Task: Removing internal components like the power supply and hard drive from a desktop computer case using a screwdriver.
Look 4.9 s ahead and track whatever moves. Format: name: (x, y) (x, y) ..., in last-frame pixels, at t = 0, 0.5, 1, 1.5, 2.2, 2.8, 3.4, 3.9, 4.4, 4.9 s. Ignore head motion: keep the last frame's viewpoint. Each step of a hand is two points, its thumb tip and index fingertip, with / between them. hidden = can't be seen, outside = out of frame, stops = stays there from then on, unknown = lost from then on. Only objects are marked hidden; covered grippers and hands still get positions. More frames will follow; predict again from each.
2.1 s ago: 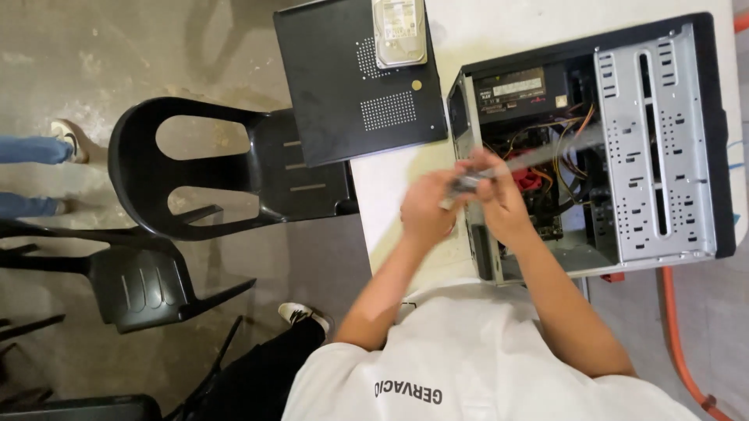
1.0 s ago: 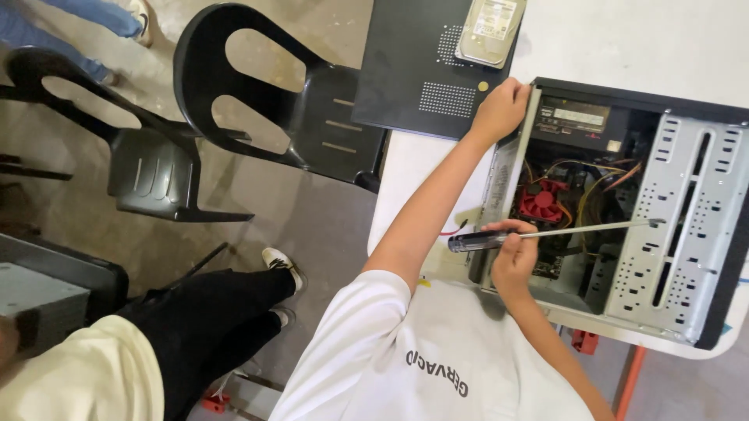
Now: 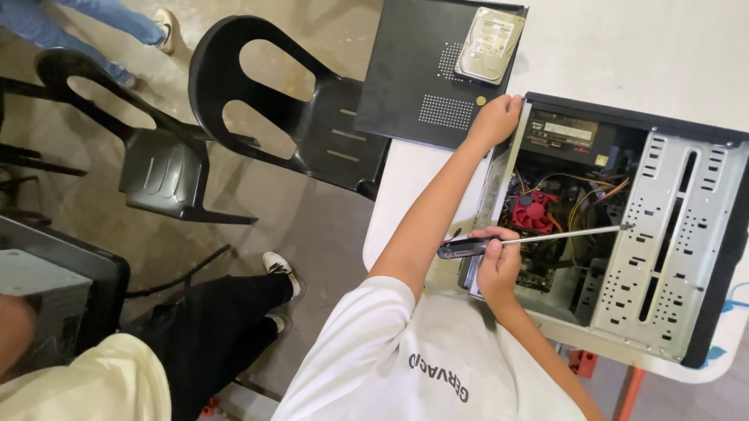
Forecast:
clear-handled screwdriver: (532, 239) (534, 239) (529, 239) (540, 238) (537, 241) (536, 234) (448, 166) (446, 163) (439, 146) (442, 124)
left hand: (523, 97)/(515, 113) (521, 107)/(519, 104) (432, 170)/(430, 164) (406, 211)/(406, 207) (445, 89)/(455, 80) (446, 83)/(441, 54) (404, 187)/(408, 166) (399, 179)/(401, 162) (395, 151)/(399, 136) (401, 115)/(408, 101)
right hand: (496, 240)/(487, 230) (496, 240)/(487, 229) (496, 241)/(486, 231) (499, 240)/(490, 230) (497, 241)/(488, 233) (498, 230)/(490, 227) (527, 193)/(536, 178) (536, 151)/(575, 126) (548, 161)/(579, 130) (542, 157)/(576, 131)

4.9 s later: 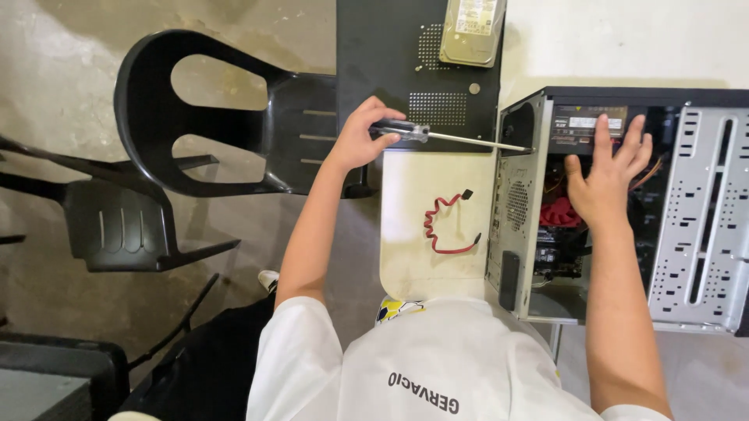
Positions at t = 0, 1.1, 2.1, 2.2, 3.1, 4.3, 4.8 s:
clear-handled screwdriver: (449, 138) (448, 148) (446, 143) (446, 148) (446, 139) (431, 144) (436, 145)
left hand: (399, 136)/(404, 118) (396, 159)/(389, 140) (368, 133)/(364, 109) (374, 156)/(362, 120) (370, 119)/(383, 96) (341, 138)/(350, 130) (348, 141)/(358, 134)
right hand: (568, 154)/(601, 117) (570, 154)/(600, 118) (571, 152)/(600, 117) (572, 151)/(600, 117) (570, 152)/(599, 116) (487, 147)/(487, 149) (498, 146)/(495, 147)

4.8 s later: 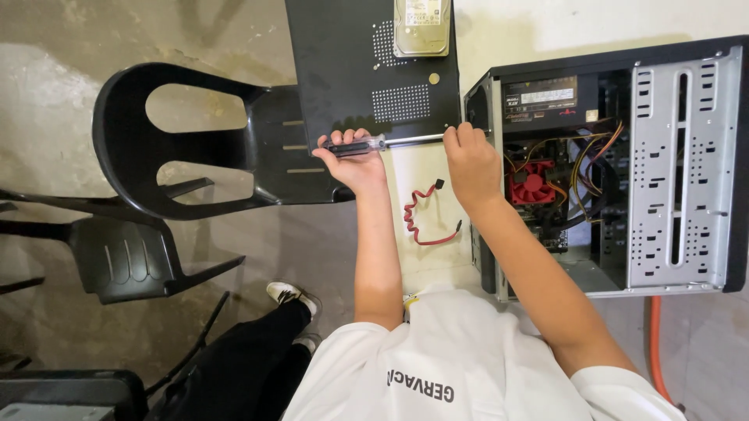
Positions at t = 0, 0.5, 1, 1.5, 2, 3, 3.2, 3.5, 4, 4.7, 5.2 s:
black case side panel: (374, 68) (374, 68) (374, 68) (374, 68) (374, 68) (374, 68) (374, 68) (374, 68) (373, 57) (378, 47) (378, 47)
left hand: (313, 150)/(322, 141) (312, 156)/(321, 142) (323, 167)/(324, 151) (325, 145)/(336, 160) (320, 157)/(321, 134) (309, 139)/(335, 152) (327, 160)/(321, 135) (307, 133)/(290, 107) (322, 115)/(301, 101) (289, 128)/(303, 104) (335, 145)/(337, 134)

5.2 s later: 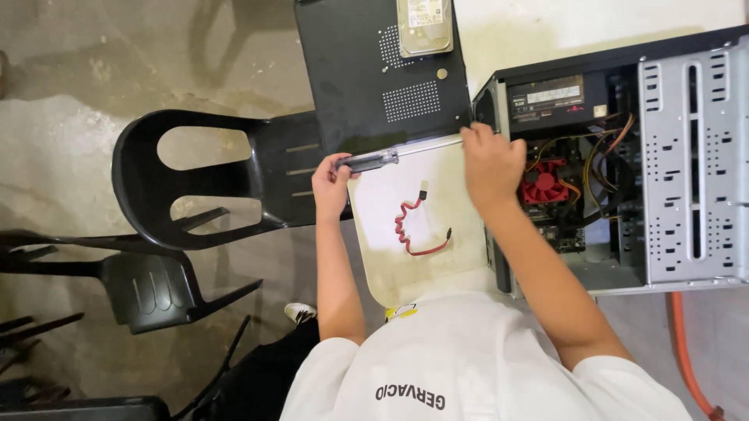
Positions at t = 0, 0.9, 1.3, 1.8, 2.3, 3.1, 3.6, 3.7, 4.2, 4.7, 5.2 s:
clear-handled screwdriver: (412, 152) (411, 144) (409, 144) (408, 145) (406, 147) (386, 152) (327, 183) (324, 194) (332, 208) (330, 212) (384, 197)
left hand: (348, 165)/(349, 154) (330, 145)/(331, 130) (323, 152)/(341, 146) (324, 149)/(334, 140) (329, 152)/(344, 145) (304, 175)/(321, 167) (264, 214)/(278, 208) (264, 226)/(275, 220) (270, 231)/(283, 224) (268, 232)/(282, 225) (334, 199)/(335, 201)
right hand: (461, 136)/(466, 133) (435, 139)/(442, 141) (438, 139)/(442, 139) (440, 139)/(442, 138) (439, 141)/(438, 140) (433, 138)/(430, 122) (403, 80)/(407, 70) (399, 79)/(408, 73) (392, 72)/(396, 60) (406, 80)/(407, 78) (443, 54)/(441, 37)

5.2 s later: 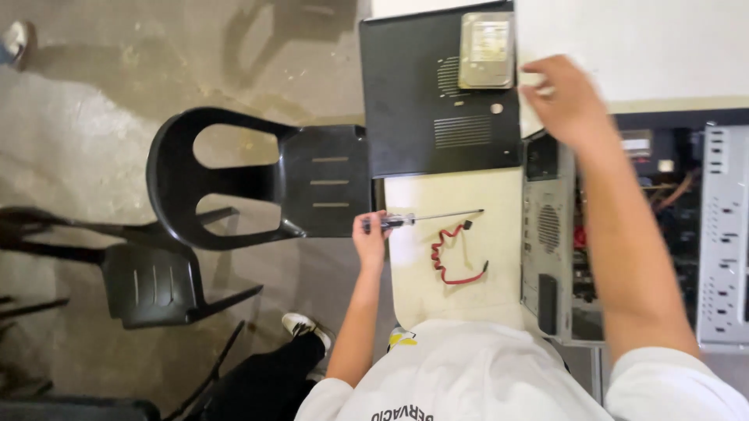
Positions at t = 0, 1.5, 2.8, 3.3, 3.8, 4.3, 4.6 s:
clear-handled screwdriver: (423, 218) (451, 213) (451, 213) (451, 213) (465, 207) (483, 198) (463, 178)
left hand: (375, 213)/(374, 216) (569, 214)/(589, 160) (521, 196)/(531, 168) (504, 197)/(527, 174) (440, 224)/(427, 211) (464, 241)/(452, 228) (429, 207)/(425, 191)
right hand: (524, 87)/(523, 70) (626, 141)/(640, 131) (658, 153)/(632, 140) (652, 153)/(630, 138) (657, 188)/(690, 167) (547, 234)/(562, 202) (551, 240)/(559, 208)

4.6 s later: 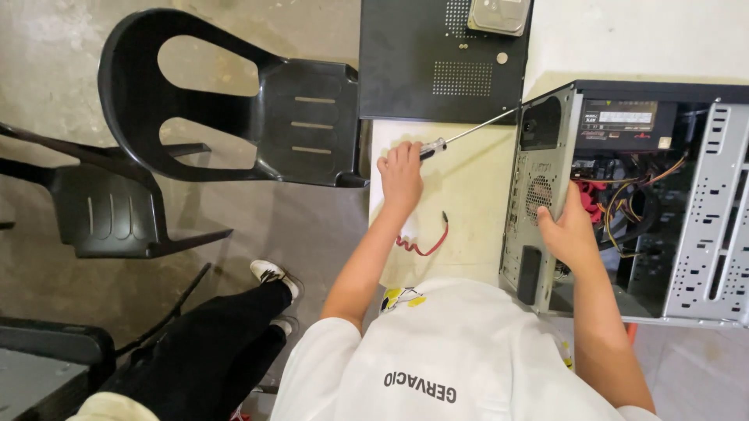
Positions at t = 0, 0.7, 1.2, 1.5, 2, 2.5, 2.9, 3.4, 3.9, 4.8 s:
clear-handled screwdriver: (459, 136) (460, 129) (461, 128) (462, 127) (462, 125) (462, 127) (462, 126) (462, 122) (461, 116) (460, 100)
left hand: (419, 163)/(418, 144) (420, 148)/(420, 132) (418, 146)/(420, 130) (418, 145)/(422, 130) (418, 140)/(423, 125) (417, 144)/(422, 130) (420, 145)/(422, 130) (420, 140)/(425, 121) (427, 135)/(423, 115) (410, 100)/(394, 76)

